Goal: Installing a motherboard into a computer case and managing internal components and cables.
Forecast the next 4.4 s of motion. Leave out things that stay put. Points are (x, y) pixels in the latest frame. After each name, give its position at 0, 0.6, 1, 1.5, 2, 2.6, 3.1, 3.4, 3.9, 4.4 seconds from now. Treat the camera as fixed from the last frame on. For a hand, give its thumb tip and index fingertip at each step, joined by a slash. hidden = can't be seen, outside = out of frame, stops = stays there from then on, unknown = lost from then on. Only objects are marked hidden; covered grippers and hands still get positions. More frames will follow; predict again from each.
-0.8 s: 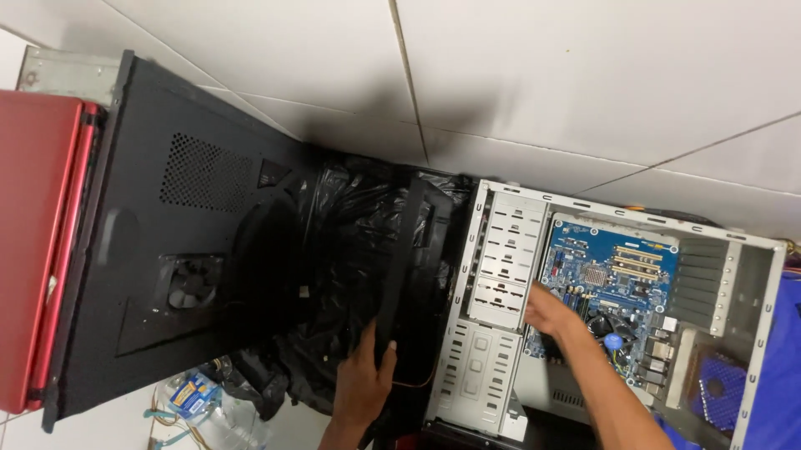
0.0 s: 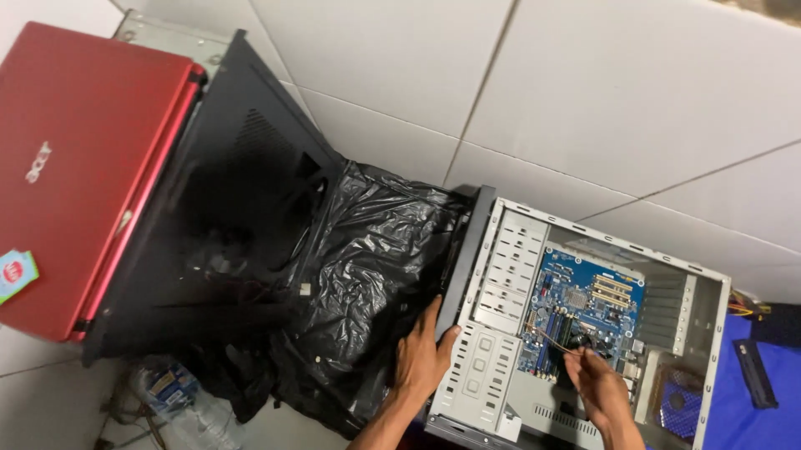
black computer case front panel: (461, 290) (448, 299) (449, 301) (457, 311) (462, 308) (450, 309) (448, 312) (440, 296) (437, 325) (456, 329)
left hand: (456, 328)/(437, 297) (437, 302)/(437, 270) (433, 298)/(436, 267) (424, 307)/(436, 280) (426, 304)/(435, 277) (430, 306)/(438, 278) (448, 328)/(431, 283) (442, 301)/(424, 259) (413, 293)/(427, 267) (415, 394)/(404, 339)
right hand: (588, 353)/(578, 349) (499, 375)/(497, 364) (434, 388)/(446, 384) (471, 403)/(472, 411) (471, 405)/(470, 406) (451, 400)/(454, 411) (445, 398)/(444, 407) (440, 408)/(454, 390) (424, 426)/(448, 406) (467, 248)/(484, 239)

